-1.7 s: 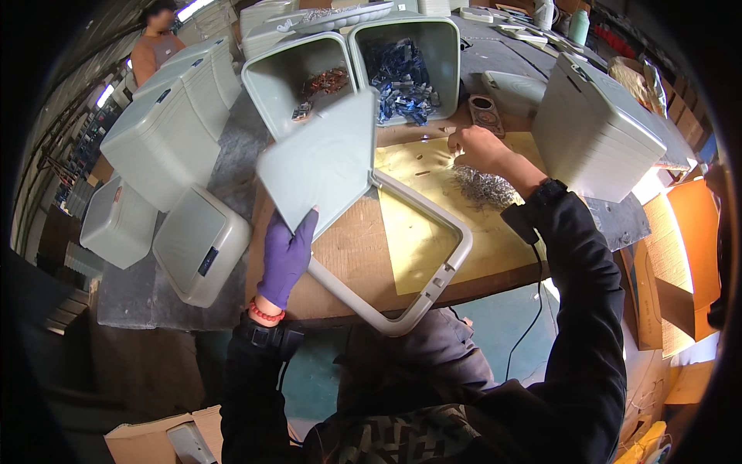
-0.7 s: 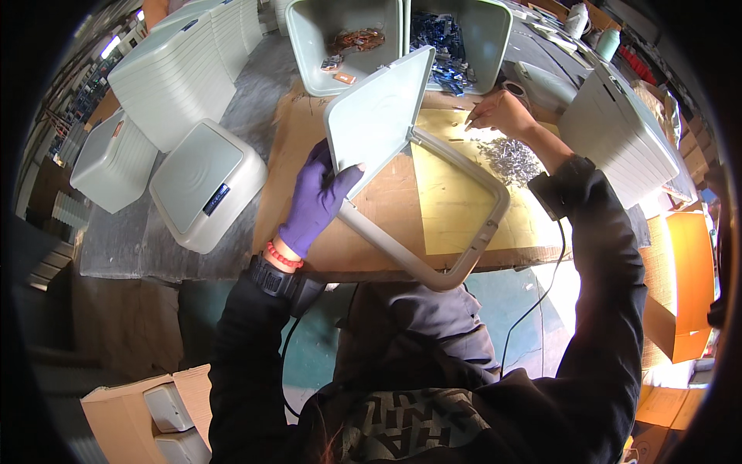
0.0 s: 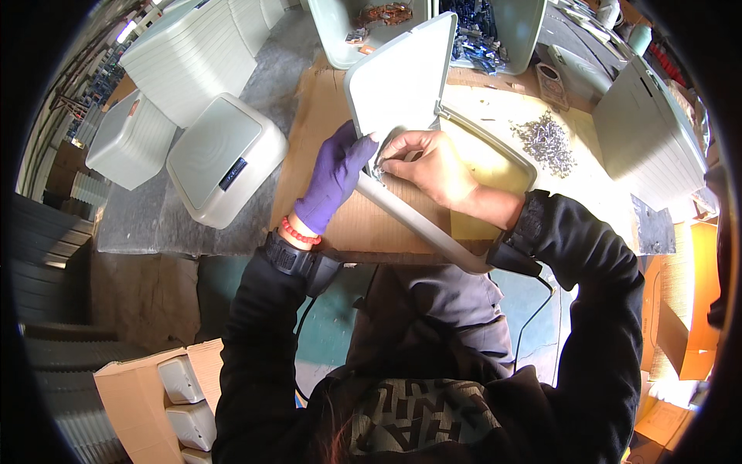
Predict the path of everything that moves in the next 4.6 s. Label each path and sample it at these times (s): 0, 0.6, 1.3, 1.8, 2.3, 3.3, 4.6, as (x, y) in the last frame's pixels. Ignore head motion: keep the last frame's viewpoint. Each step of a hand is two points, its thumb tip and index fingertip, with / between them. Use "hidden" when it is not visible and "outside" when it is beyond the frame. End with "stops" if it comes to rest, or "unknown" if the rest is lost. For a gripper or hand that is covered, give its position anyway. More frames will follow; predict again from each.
grey hinged bin lid with frame: (408, 118) (403, 116) (395, 137) (396, 135) (408, 133) (411, 129) (381, 106)
small metal spring: hidden hidden (498, 119) (484, 123) (442, 111) hidden hidden
left hand: (375, 136)/(375, 128) (368, 134)/(372, 132) (359, 143)/(358, 138) (360, 141)/(360, 137) (377, 147)/(371, 144) (380, 148)/(374, 143) (418, 251)/(405, 196)
right hand: (384, 165)/(383, 165) (382, 178)/(381, 173) (503, 123)/(500, 114) (494, 129)/(493, 118) (450, 113)/(447, 110) (451, 126)/(453, 118) (445, 229)/(433, 217)

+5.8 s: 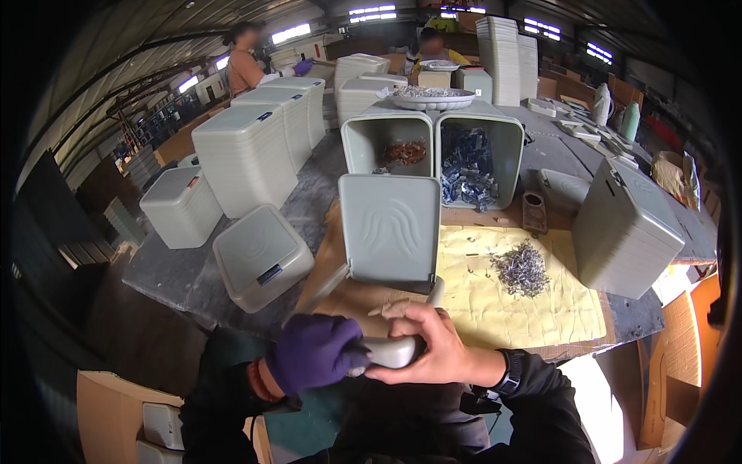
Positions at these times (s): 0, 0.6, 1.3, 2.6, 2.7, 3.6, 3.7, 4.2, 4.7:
grey hinged bin lid with frame: (390, 261) (388, 288) (259, 244) stops
grey hinged bin lid with frame: (646, 198) (646, 198) (646, 198) (658, 167) (661, 146) (356, 233) (366, 247) (384, 261) (387, 254)
blue lid button: hidden (405, 339) (268, 273) hidden hidden (267, 268) stops
small metal spring: hidden hidden hidden hidden hidden hidden hidden (412, 291) (356, 293)
left hand: (367, 354)/(350, 329) (399, 340)/(383, 299) (269, 287)/(247, 259) (274, 233)/(266, 199) (284, 228)/(275, 192) (338, 260)/(345, 238) (340, 261)/(344, 246) (357, 269)/(355, 264) (356, 266)/(359, 258)
right hand: (366, 370)/(385, 309) (436, 351)/(464, 284) (522, 319)/(547, 264) (685, 171)/(686, 165) (691, 148)/(694, 141) (499, 257)/(501, 249) (497, 272)/(500, 264) (424, 290)/(419, 286) (361, 295)/(361, 289)

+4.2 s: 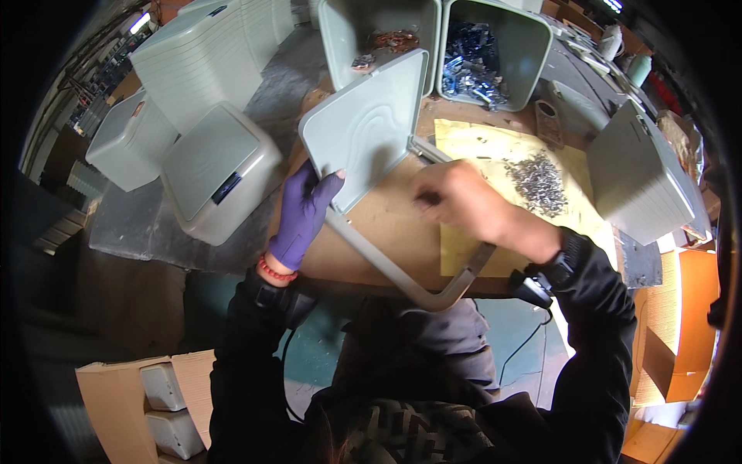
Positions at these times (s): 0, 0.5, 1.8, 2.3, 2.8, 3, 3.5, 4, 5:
grey hinged bin lid with frame: (377, 162) (377, 154) (379, 150) (380, 161) (375, 163) (378, 165) (381, 168) (382, 166) (386, 143)
small metal spring: (415, 200) (343, 205) (340, 208) hidden hidden hidden hidden hidden hidden
small metal spring: hidden hidden hidden hidden (457, 163) (416, 148) (412, 147) (413, 147) hidden
left hand: (345, 175)/(341, 167) (344, 170)/(346, 159) (338, 169)/(339, 163) (355, 186)/(352, 172) (345, 178)/(344, 171) (348, 176)/(348, 166) (352, 177)/(349, 166) (351, 176)/(347, 168) (339, 173)/(316, 139)
right hand: (430, 199)/(425, 194) (351, 207)/(350, 200) (350, 212)/(353, 206) (416, 182)/(432, 163) (464, 167)/(467, 157) (425, 151)/(424, 142) (422, 144)/(423, 141) (423, 148)/(423, 144) (498, 100)/(499, 96)

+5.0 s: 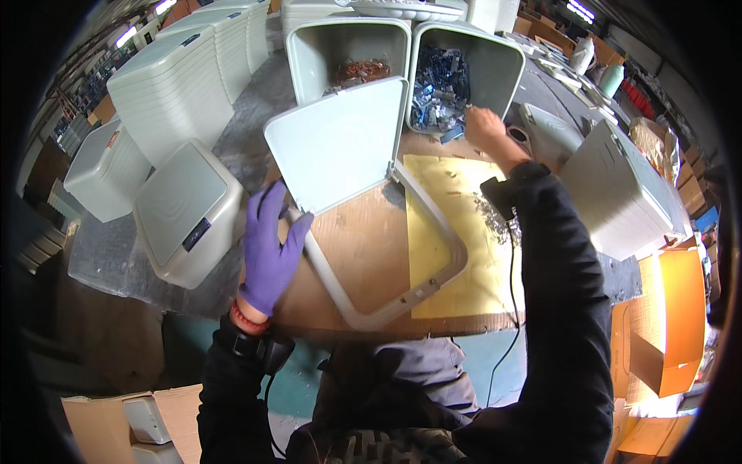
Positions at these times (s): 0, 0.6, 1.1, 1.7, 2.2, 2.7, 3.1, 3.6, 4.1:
grey hinged bin lid with frame: (354, 186) (348, 197) (351, 187) (367, 207) (371, 242) (320, 237) (179, 191) (175, 201) (175, 201)
grey hinged bin lid with frame: (640, 172) (640, 172) (640, 172) (640, 172) (640, 172) (640, 172) (635, 156) (635, 142) (414, 298)
blue lid button: (467, 110) (410, 285) hidden hidden (391, 309) (353, 316) (195, 222) (189, 228) (189, 228)
left hand: (307, 217)/(284, 183) (349, 297)/(332, 246) (396, 315)/(381, 288) (397, 345)/(365, 312) (389, 284)/(370, 223) (331, 330)/(300, 284) (182, 246)/(161, 221) (163, 240)/(131, 212) (368, 263)/(381, 244)
right hand: (468, 128)/(470, 124) (425, 285)/(417, 281) (416, 322)/(397, 278) (414, 335)/(441, 238) (478, 267)/(475, 209) (491, 305)/(494, 231) (658, 184)/(669, 172) (670, 187)/(672, 180) (462, 236)/(452, 220)

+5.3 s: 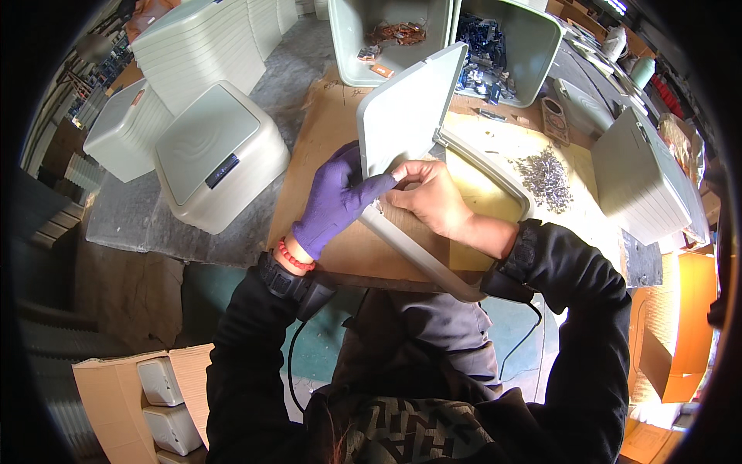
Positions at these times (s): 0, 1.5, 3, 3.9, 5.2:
grey hinged bin lid with frame: (415, 145) (413, 154) (413, 155) (381, 146) (395, 142)
left hand: (390, 177)/(383, 157) (375, 173)/(374, 164) (370, 167)/(365, 154) (342, 147)/(333, 137) (437, 269)/(426, 240)
right hand: (382, 198)/(383, 190) (499, 153)/(502, 146) (463, 122)/(458, 115) (492, 114)/(491, 98) (459, 274)/(451, 222)

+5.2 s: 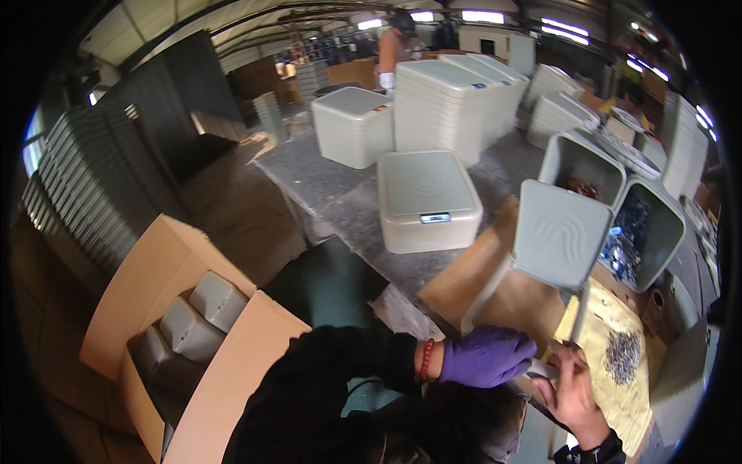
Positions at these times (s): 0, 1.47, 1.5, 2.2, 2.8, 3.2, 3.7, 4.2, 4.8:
grey hinged bin lid with frame: (547, 273) (525, 316) (526, 306) (435, 182) stops
grey hinged bin lid with frame: hidden hidden hidden hidden (548, 362) (549, 285) (555, 289) (555, 285) (558, 282)
blue lid button: hidden (498, 372) (496, 369) (438, 206) stops
small metal spring: hidden hidden hidden hidden hidden hidden (605, 312) (542, 310) (513, 301)
left hand: (521, 372)/(527, 349) (490, 381)/(515, 333) (487, 373)/(510, 324) (420, 203)/(415, 168) (544, 324)/(553, 315) (530, 283)/(531, 273) (534, 288)/(534, 280) (533, 280)/(535, 268) (533, 276)/(536, 271)
right hand: (532, 385)/(551, 343) (529, 398)/(586, 349) (539, 400)/(597, 352) unknown

